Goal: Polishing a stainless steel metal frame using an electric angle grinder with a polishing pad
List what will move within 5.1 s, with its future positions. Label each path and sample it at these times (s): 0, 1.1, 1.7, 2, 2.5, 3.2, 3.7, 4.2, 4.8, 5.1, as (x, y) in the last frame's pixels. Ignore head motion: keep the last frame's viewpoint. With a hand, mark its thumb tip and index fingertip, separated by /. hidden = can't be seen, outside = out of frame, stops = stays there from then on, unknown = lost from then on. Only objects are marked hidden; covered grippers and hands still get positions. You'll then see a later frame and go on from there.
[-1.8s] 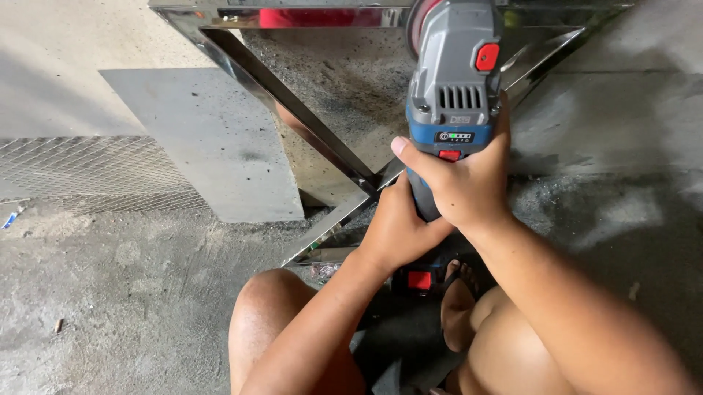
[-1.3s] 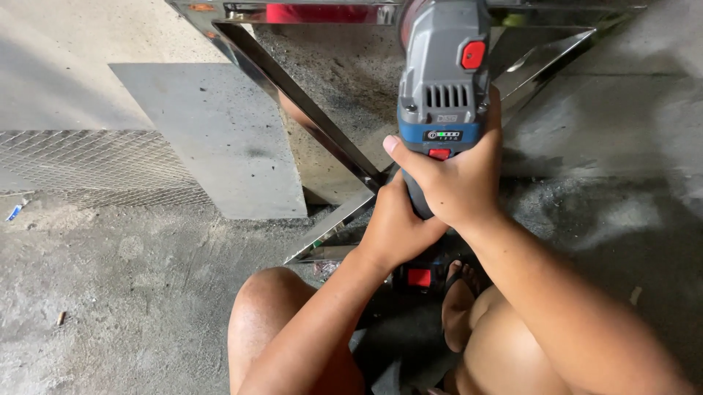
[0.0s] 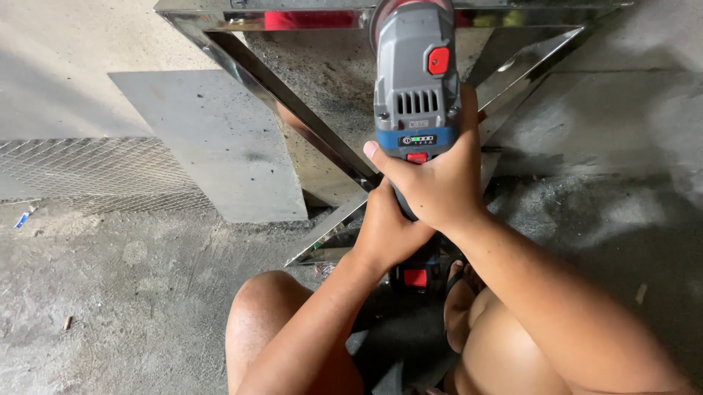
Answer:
blue and gray cordless angle grinder: (416, 134) (456, 143) (442, 142) (450, 136) (452, 142) (450, 144) (448, 149) (436, 147) (434, 141) (438, 138)
left hand: (437, 212)/(422, 181) (446, 224)/(432, 192) (442, 221)/(428, 192) (443, 218)/(429, 187) (442, 223)/(426, 191) (445, 222)/(429, 194) (446, 223)/(428, 193) (450, 219)/(431, 192) (449, 215)/(432, 189) (447, 213)/(430, 183)
right hand: (378, 148)/(428, 89) (412, 149)/(465, 106) (398, 151)/(450, 99) (404, 145)/(460, 94) (408, 150)/(463, 101) (405, 153)/(459, 102) (404, 159)/(452, 108) (397, 162)/(444, 104) (395, 156)/(441, 95) (396, 151)/(443, 95)

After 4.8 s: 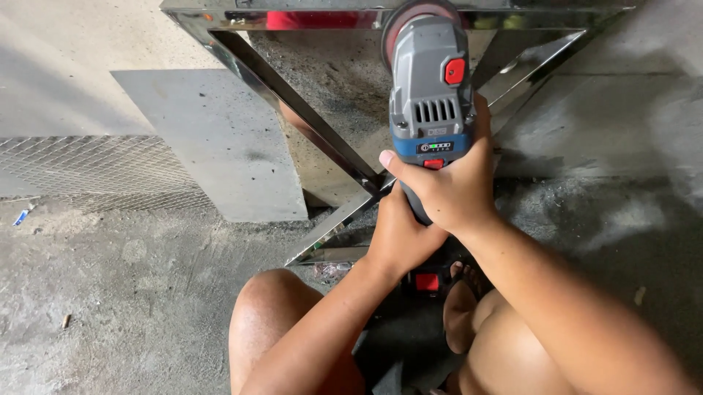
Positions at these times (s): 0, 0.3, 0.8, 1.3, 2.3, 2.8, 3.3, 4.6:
blue and gray cordless angle grinder: (434, 140) (438, 137) (440, 134) (434, 138) (411, 140) (408, 144) (447, 144) (456, 149)
left hand: (449, 215)/(431, 189) (447, 212)/(429, 183) (447, 212)/(430, 184) (442, 213)/(428, 183) (438, 210)/(419, 179) (438, 211)/(421, 181) (450, 217)/(432, 190) (459, 221)/(442, 191)
right hand: (395, 156)/(441, 95) (396, 151)/(442, 95) (397, 148)/(445, 93) (394, 150)/(445, 94) (374, 157)/(415, 96) (374, 163)/(413, 98) (404, 157)/(452, 105) (414, 159)/(464, 108)

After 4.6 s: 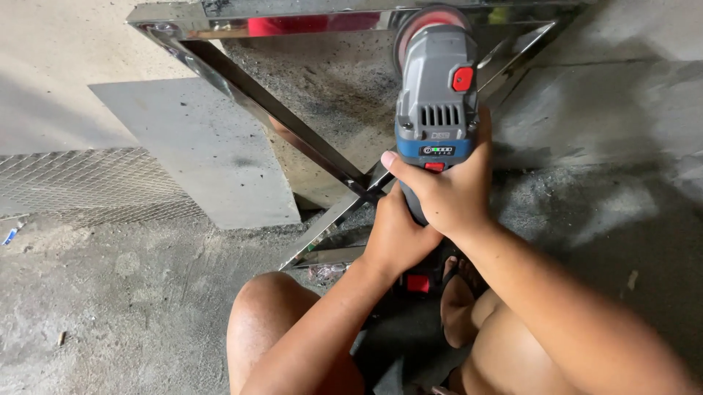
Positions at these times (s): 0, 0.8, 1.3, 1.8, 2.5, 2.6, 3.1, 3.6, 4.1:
blue and gray cordless angle grinder: (437, 145) (438, 143) (410, 138) (392, 139) (426, 144) (426, 142) (391, 136) (448, 137) (483, 127)
left hand: (444, 216)/(427, 188) (438, 216)/(422, 187) (429, 210)/(414, 185) (423, 207)/(405, 181) (431, 215)/(414, 186) (430, 214)/(414, 186) (425, 206)/(407, 178) (442, 214)/(424, 185) (458, 209)/(439, 177)
right hand: (395, 157)/(440, 104) (394, 155)/(440, 104) (371, 154)/(415, 94) (355, 161)/(390, 98) (383, 156)/(430, 98) (383, 156)/(431, 95) (357, 159)/(394, 90) (403, 152)/(450, 97) (437, 136)/(487, 96)

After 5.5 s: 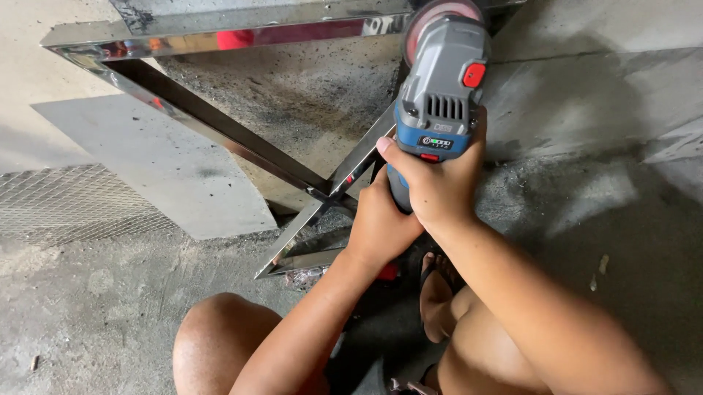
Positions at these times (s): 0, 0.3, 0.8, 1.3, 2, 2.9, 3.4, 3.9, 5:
blue and gray cordless angle grinder: (435, 136) (455, 127) (440, 128) (443, 131) (437, 134) (392, 133) (396, 136) (420, 137) (413, 136)
left hand: (438, 200)/(407, 176) (443, 196)/(408, 169) (449, 192)/(411, 168) (446, 195)/(409, 171) (444, 196)/(412, 174) (418, 196)/(396, 176) (419, 202)/(397, 179) (427, 206)/(407, 180) (420, 205)/(395, 178)
right hand: (376, 145)/(439, 102) (394, 129)/(453, 94) (382, 137)/(441, 91) (386, 137)/(442, 98) (376, 145)/(438, 97) (349, 151)/(391, 88) (355, 153)/(391, 93) (377, 151)/(421, 98) (366, 147)/(409, 95)

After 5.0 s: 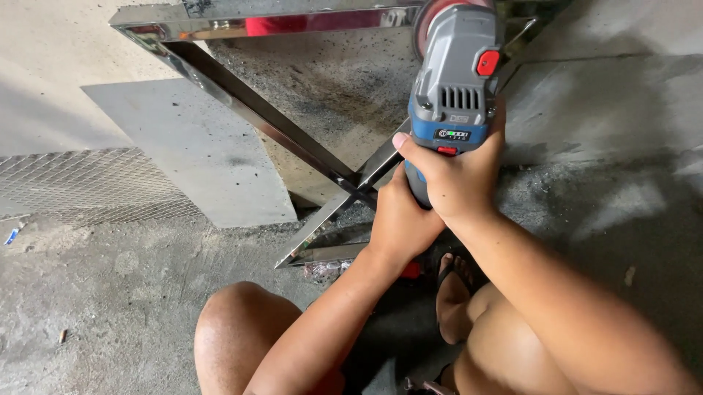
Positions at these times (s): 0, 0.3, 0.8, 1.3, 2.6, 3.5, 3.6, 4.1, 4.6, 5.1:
blue and gray cordless angle grinder: (451, 129) (430, 124) (418, 124) (424, 118) (422, 125) (420, 122) (426, 123) (460, 121) (463, 117) (484, 120)
left hand: (453, 200)/(428, 172) (447, 195)/(425, 170) (438, 192)/(415, 168) (441, 193)/(420, 167) (434, 196)/(414, 174) (439, 192)/(417, 170) (441, 193)/(422, 171) (452, 197)/(437, 170) (458, 195)/(436, 167) (463, 197)/(442, 171)
right hand: (406, 139)/(454, 87) (389, 141)/(438, 78) (378, 139)/(421, 82) (383, 135)/(433, 74) (380, 139)/(429, 85) (379, 137)/(430, 76) (383, 136)/(437, 76) (415, 129)/(470, 87) (417, 126)/(463, 80) (438, 125)/(495, 89)

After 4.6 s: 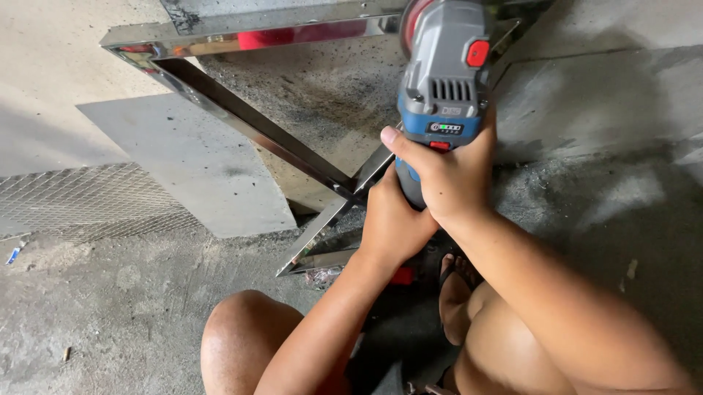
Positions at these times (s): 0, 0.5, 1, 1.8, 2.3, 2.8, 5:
blue and gray cordless angle grinder: (443, 123) (465, 125) (433, 129) (430, 129) (405, 123) (407, 135) (407, 136)
right hand: (397, 135)/(439, 88) (418, 133)/(471, 95) (388, 145)/(434, 86) (387, 147)/(431, 88) (364, 147)/(405, 76) (368, 156)/(406, 87) (371, 156)/(410, 87)

